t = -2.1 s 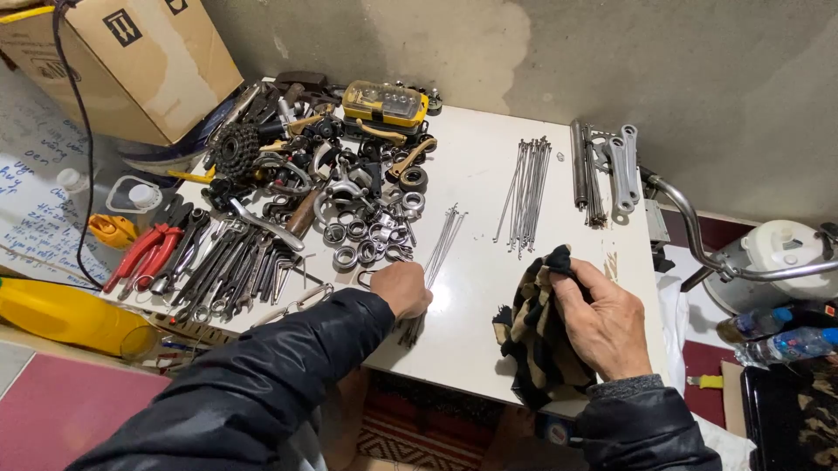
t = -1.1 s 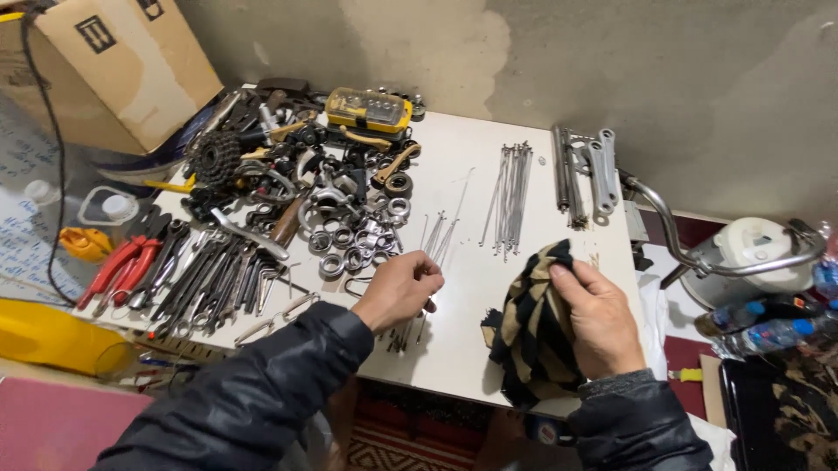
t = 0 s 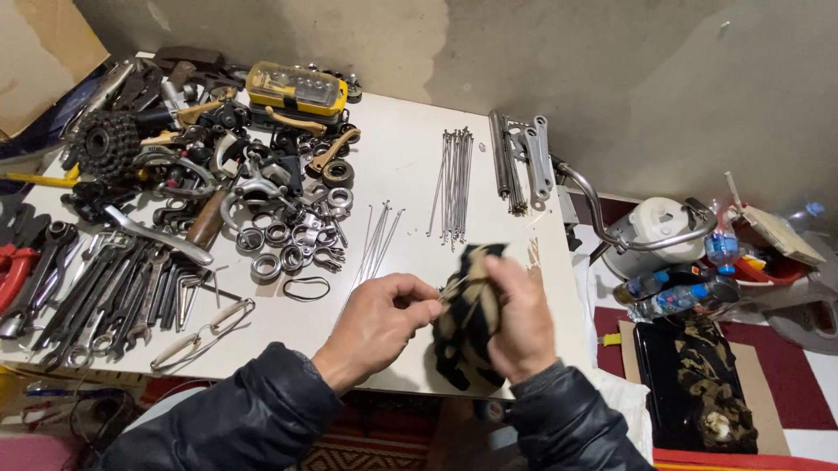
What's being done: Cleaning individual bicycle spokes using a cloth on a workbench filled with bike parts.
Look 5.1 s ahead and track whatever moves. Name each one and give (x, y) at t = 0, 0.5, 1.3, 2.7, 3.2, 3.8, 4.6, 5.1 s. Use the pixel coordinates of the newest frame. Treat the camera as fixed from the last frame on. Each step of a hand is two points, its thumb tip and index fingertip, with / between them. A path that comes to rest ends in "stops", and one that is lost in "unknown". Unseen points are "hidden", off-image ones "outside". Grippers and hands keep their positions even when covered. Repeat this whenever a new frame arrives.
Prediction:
black and tan striped cloth: (469, 318) (501, 303) (475, 307) (473, 310) (473, 312) (487, 309) (484, 309) (493, 306)
silver bicycle spoke: (458, 287) (500, 274) (492, 265) (491, 276) (490, 277) (493, 278) (496, 280) (501, 271)
left hand: (439, 307)/(439, 298) (439, 319)/(442, 311) (436, 307)/(437, 301) (438, 308)/(452, 307) (437, 314)/(446, 306) (439, 317)/(442, 302) (435, 318)/(445, 315) (433, 302)/(436, 294)
right hand: (480, 256)/(460, 269) (556, 237)/(540, 232) (517, 250)/(496, 238) (518, 258)/(508, 250) (509, 272)/(503, 269) (535, 257)/(525, 248) (532, 264)/(527, 254) (561, 255)/(555, 251)

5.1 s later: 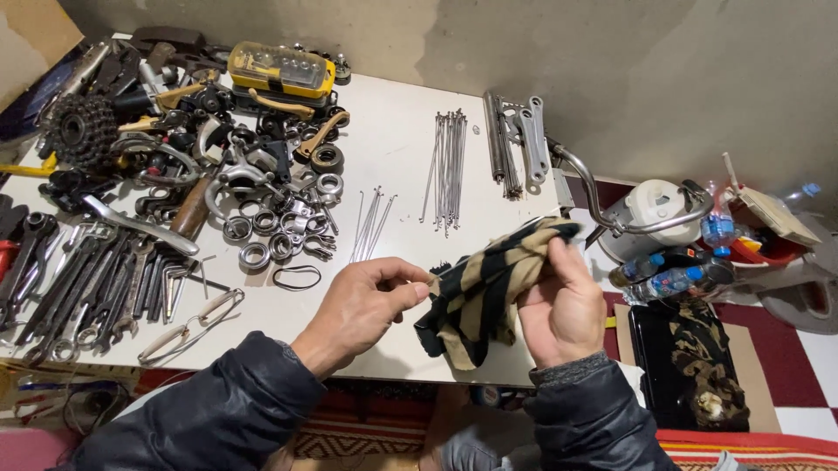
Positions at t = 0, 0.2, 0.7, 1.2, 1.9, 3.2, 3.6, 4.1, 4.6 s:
silver bicycle spoke: (495, 256) (491, 254) (509, 270) (503, 266) (509, 274) (511, 277) (500, 261) (497, 271) (501, 275)
left hand: (425, 290)/(429, 281) (432, 294)/(436, 284) (436, 322)/(445, 316) (433, 314)/(448, 314) (433, 321)/(444, 313) (436, 322)/(451, 326) (434, 312)/(448, 312) (424, 317)/(437, 324) (422, 321)/(437, 332)
right hand: (557, 240)/(551, 236) (516, 245)/(509, 239) (568, 240)/(567, 228) (538, 241)/(535, 232) (571, 242)/(563, 233) (569, 244)/(565, 237) (517, 255)/(513, 253) (544, 245)/(541, 243) (568, 240)/(562, 237)

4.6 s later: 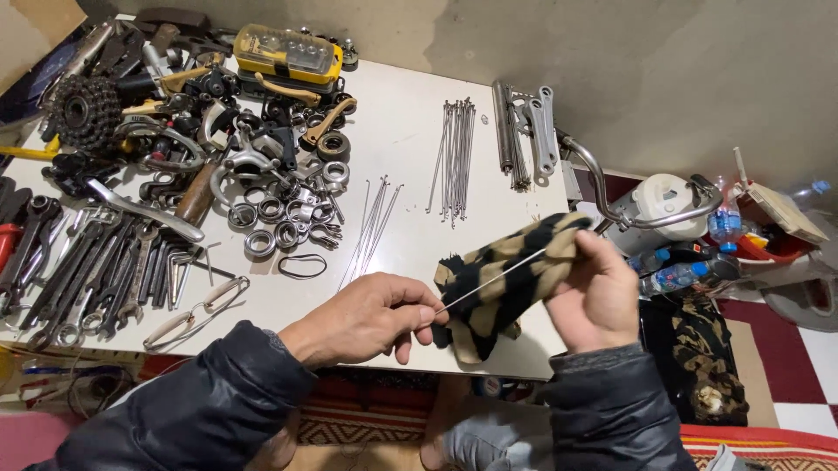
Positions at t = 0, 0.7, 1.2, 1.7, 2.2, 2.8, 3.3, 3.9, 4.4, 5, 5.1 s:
black and tan striped cloth: (500, 284) (501, 282) (477, 296) (509, 285) (463, 301) (476, 295) (508, 286) (495, 289) (459, 304) (494, 290) (474, 299)
silver bicycle spoke: (511, 268) (507, 267) (505, 254) (511, 275) (500, 247) (503, 253) (508, 277) (504, 267) (494, 249) (504, 268) (497, 258)
left hand: (430, 314)/(445, 325) (434, 314)/(437, 311) (436, 306)/(440, 302) (424, 330)/(430, 334) (441, 308)/(444, 297) (429, 313)/(431, 308) (427, 332)/(427, 322) (428, 320)/(438, 326) (433, 310)/(432, 299) (435, 317)/(443, 319) (434, 308)/(446, 311)
right hand: (580, 234)/(574, 231) (573, 231)/(566, 226) (518, 255)/(516, 254) (587, 235)/(587, 234) (487, 263)/(485, 272) (509, 254)/(510, 259) (585, 233)/(583, 233) (552, 231)/(548, 238) (480, 268)/(472, 274) (550, 235)/(548, 243) (492, 258)/(499, 266)

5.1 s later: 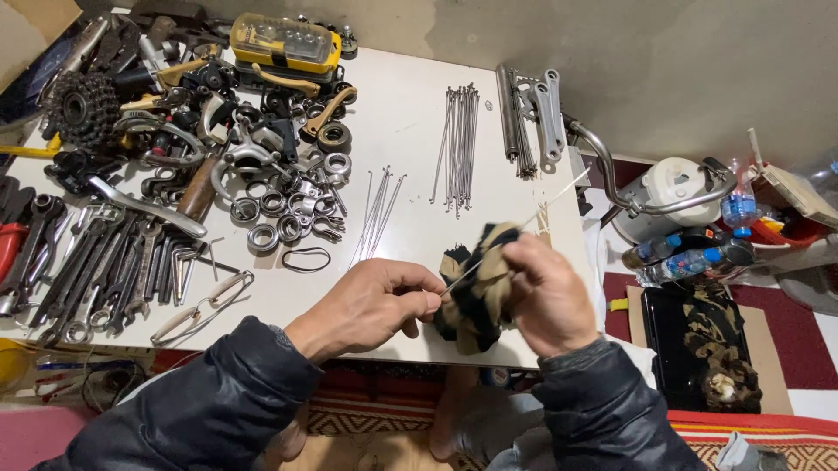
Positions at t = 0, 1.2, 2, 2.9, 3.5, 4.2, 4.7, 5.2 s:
black and tan striped cloth: (477, 289) (495, 277) (508, 277) (505, 276) (474, 292) (477, 286) (473, 291) (499, 279)
silver bicycle spoke: (500, 247) (501, 257) (512, 265) (510, 272) (488, 256) (495, 245) (496, 246) (499, 271)
left hand: (436, 299)/(448, 302) (440, 305)/(456, 312) (441, 316)/(449, 318) (443, 329)/(449, 333) (435, 306)/(435, 302) (444, 299)/(453, 300) (447, 302)/(462, 305) (449, 309)/(467, 317)
right hand: (495, 247)/(502, 256) (548, 219)/(541, 223) (579, 220)/(576, 222) (577, 225)/(577, 222) (498, 236)/(492, 244) (504, 244)/(505, 252) (487, 259)/(492, 269) (553, 228)/(553, 231)

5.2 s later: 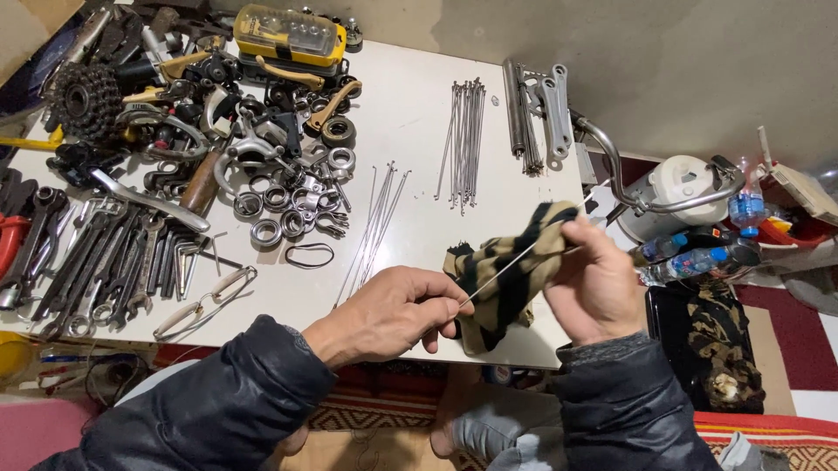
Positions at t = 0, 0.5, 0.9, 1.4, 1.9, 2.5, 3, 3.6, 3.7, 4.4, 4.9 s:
black and tan striped cloth: (505, 276) (513, 270) (466, 302) (513, 274) (479, 289) (466, 298) (502, 282) (511, 276) (508, 278) (503, 277) (476, 288)
silver bicycle spoke: (505, 268) (509, 273) (500, 238) (516, 272) (491, 263) (497, 250) (505, 262) (513, 280) (512, 275) (505, 270) (519, 238)
left hand: (455, 306)/(472, 315) (452, 315)/(464, 326) (453, 290)/(456, 288) (451, 323)/(455, 325) (443, 309)/(443, 305) (444, 300)/(458, 309) (443, 311)/(447, 313) (450, 324)/(453, 331) (448, 320)/(452, 326) (447, 314)/(450, 320) (451, 266)/(446, 259)
right hand: (562, 225)/(562, 229) (594, 211)/(591, 215) (473, 268)/(484, 284) (597, 223)/(595, 224) (510, 232)/(509, 251) (486, 271)/(493, 282) (559, 229)/(551, 235) (588, 224)/(587, 228) (586, 224)/(584, 228) (576, 223)/(576, 226) (492, 254)/(493, 253)

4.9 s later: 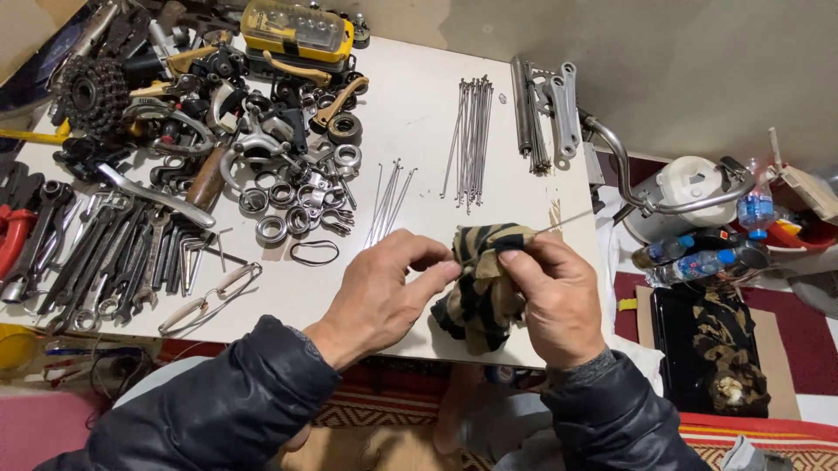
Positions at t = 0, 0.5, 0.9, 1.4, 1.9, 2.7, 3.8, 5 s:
black and tan striped cloth: (482, 288) (474, 264) (479, 283) (478, 289) (515, 276) (518, 278) (488, 286) (477, 295)
silver bicycle spoke: (526, 238) (461, 327) (460, 270) (514, 238) (516, 269) (521, 269) (506, 259) (496, 256)
left hand: (457, 265)/(452, 258) (480, 318)/(476, 335) (458, 281)/(464, 288) (446, 296)/(455, 289) (435, 320)/(445, 322) (439, 323)/(438, 325) (441, 322)/(436, 323) (447, 312)/(455, 325)
right hand: (498, 254)/(499, 253) (462, 319)/(465, 277) (494, 259)/(491, 253) (503, 248)/(506, 257) (597, 217)/(593, 221) (599, 221)/(596, 223) (524, 240)/(529, 252) (489, 256)/(495, 271)

